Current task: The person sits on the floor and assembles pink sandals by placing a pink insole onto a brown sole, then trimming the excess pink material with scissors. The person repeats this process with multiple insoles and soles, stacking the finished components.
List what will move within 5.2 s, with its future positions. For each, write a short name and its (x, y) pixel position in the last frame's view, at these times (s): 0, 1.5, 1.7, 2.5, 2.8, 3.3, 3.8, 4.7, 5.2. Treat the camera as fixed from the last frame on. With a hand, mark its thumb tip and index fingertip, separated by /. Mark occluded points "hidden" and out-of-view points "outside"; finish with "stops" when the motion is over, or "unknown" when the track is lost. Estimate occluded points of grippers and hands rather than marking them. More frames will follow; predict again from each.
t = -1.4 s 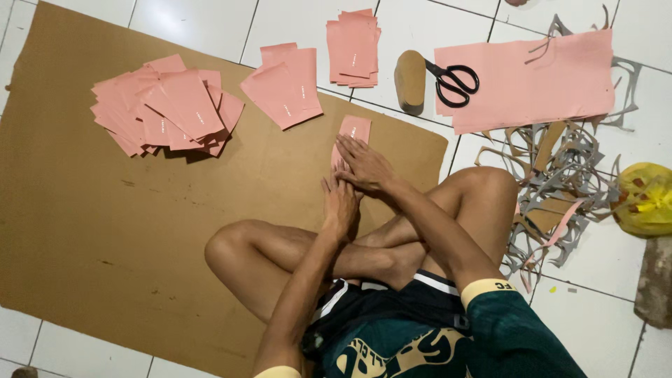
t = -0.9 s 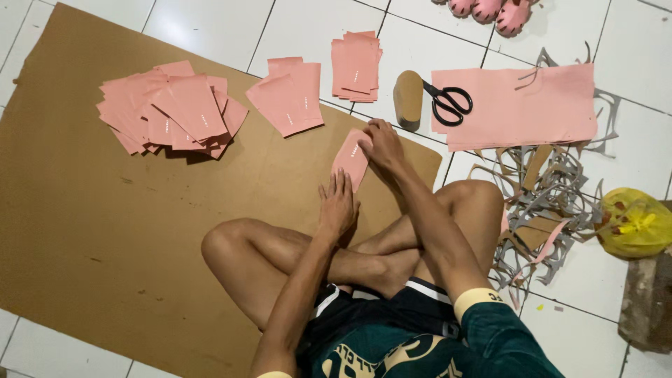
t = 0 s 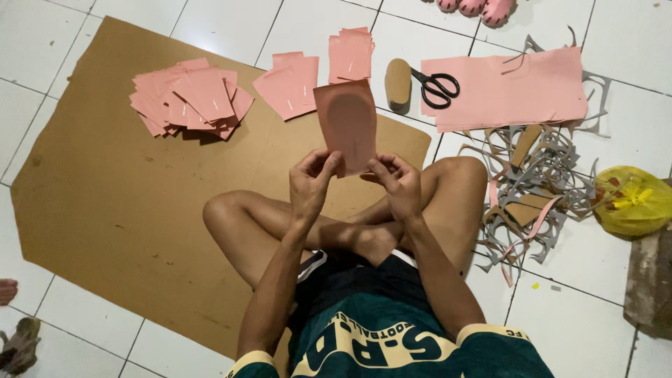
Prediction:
pink insole sheet: (348, 126) (391, 116) (387, 111) (406, 107) (404, 109) (404, 154) (383, 178) (389, 227) (396, 232)
brown sole with grey backing: hidden hidden hidden hidden hidden hidden (394, 131) (409, 192) (386, 203)
left hand: (337, 155)/(341, 149) (383, 172)/(380, 156) (381, 170)/(376, 152) (380, 152)/(390, 151) (377, 141)/(387, 137) (387, 174)/(387, 170) (369, 169)/(370, 155) (378, 204)/(379, 200) (378, 194)/(397, 190)
right hand: (373, 163)/(371, 157) (407, 164)/(408, 154) (402, 167)/(405, 151) (426, 157)/(420, 152) (424, 160)/(419, 154) (431, 135)/(445, 116) (395, 194)/(401, 188) (434, 149)/(428, 143) (396, 190)/(388, 170)

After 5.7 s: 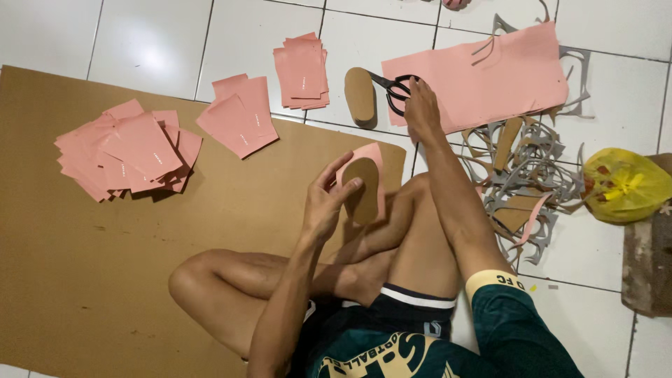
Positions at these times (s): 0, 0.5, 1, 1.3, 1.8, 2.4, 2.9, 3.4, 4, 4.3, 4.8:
pink insole sheet: (365, 181) (347, 164) (331, 167) (328, 177) (327, 185) (329, 192) (330, 190) (324, 193) (339, 176) (334, 169) (320, 164)
brown sole with grey backing: (360, 191) (341, 175) (338, 196) (335, 208) (334, 217) (328, 216) (328, 206) (325, 204) hidden hidden hidden
black scissors: (396, 89) (395, 96) (377, 248) (369, 271) (370, 274) (382, 253) (405, 125) (395, 132) (391, 146) stops
left hand: (357, 181)/(349, 155) (328, 162)/(324, 146) (319, 184)/(319, 170) (314, 195)/(315, 177) (313, 203)/(312, 189) (313, 199)/(312, 180) (325, 192)/(292, 154) (321, 197)/(310, 173) (316, 218)/(329, 208) (327, 219)/(324, 208) (323, 212)/(317, 201)
right hand: (410, 99)/(414, 75) (391, 108)/(408, 77) (357, 227)/(375, 196) (357, 245)/(372, 207) (355, 254)/(371, 215) (362, 245)/(374, 213) (391, 133)/(407, 113) (372, 145)/(387, 125) (356, 152)/(358, 142) (347, 146)/(351, 135) (323, 135)/(326, 130)

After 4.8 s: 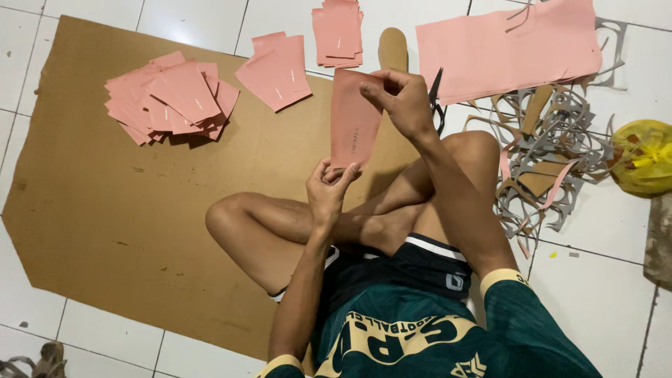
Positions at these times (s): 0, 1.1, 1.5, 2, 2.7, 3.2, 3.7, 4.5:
pink insole sheet: (355, 118) (347, 127) (345, 127) (346, 130) (338, 146) (331, 102) (303, 86) (318, 113)
left hand: (354, 166)/(347, 158) (348, 175)/(338, 148) (360, 184)/(339, 156) (365, 179)/(338, 151) (285, 118)/(262, 113) (287, 132)/(276, 123) (293, 135)/(279, 122) (285, 132)/(272, 121)
right hand: (362, 85)/(364, 84) (328, 177)/(334, 144) (328, 156)/(334, 127) (363, 85)/(363, 91) (347, 148)/(353, 141) (344, 108)/(343, 103) (317, 86)/(317, 84) (328, 105)/(327, 102)

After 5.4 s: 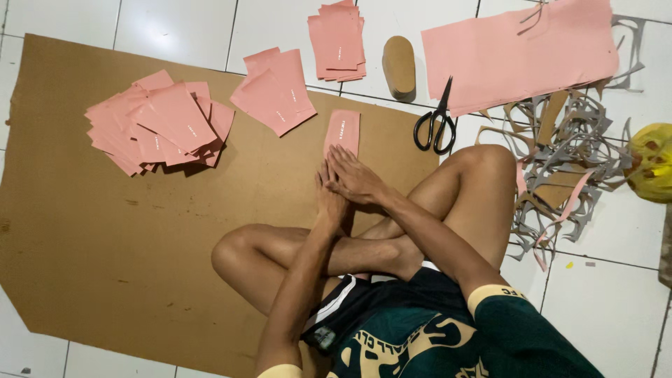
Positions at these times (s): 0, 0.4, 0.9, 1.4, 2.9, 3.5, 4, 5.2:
pink insole sheet: (342, 139) (343, 139) (350, 148) (342, 138) (346, 132) (342, 134) (334, 147) (304, 143)
left hand: (350, 184)/(342, 160) (360, 195)/(342, 167) (356, 180)/(345, 158) (342, 170)/(337, 164) (343, 165)/(346, 155) (345, 166)/(346, 157) (340, 156)/(341, 157) (314, 147)/(312, 144)
right hand: (326, 186)/(331, 151) (325, 156)/(335, 118) (353, 140)/(358, 115) (372, 148)/(370, 145) (363, 154)/(360, 149) (363, 156)/(359, 149) (364, 148)/(361, 143) (347, 171)/(344, 145)

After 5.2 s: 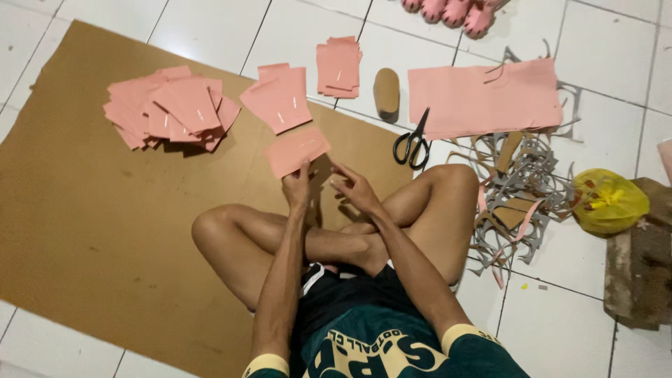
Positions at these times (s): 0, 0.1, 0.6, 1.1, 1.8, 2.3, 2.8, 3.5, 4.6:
pink insole sheet: (297, 152) (289, 145) (245, 90) (236, 80) (231, 82) (287, 94) (336, 166) (340, 170) (350, 177)
left hand: (306, 156)/(304, 155) (297, 150)/(300, 151) (251, 80)/(261, 86) (244, 74)/(254, 81) (239, 73)/(248, 81) (292, 102)/(291, 106) (333, 177)/(329, 172) (334, 177)/(329, 168) (340, 183)/(341, 175)
right hand: (332, 183)/(333, 161) (331, 184)/(333, 165) (329, 188)/(330, 171) (329, 188)/(328, 173) (328, 189)/(328, 174) (344, 157)/(335, 155) (353, 165)/(351, 155) (353, 164)/(357, 155) (374, 158)/(368, 157)

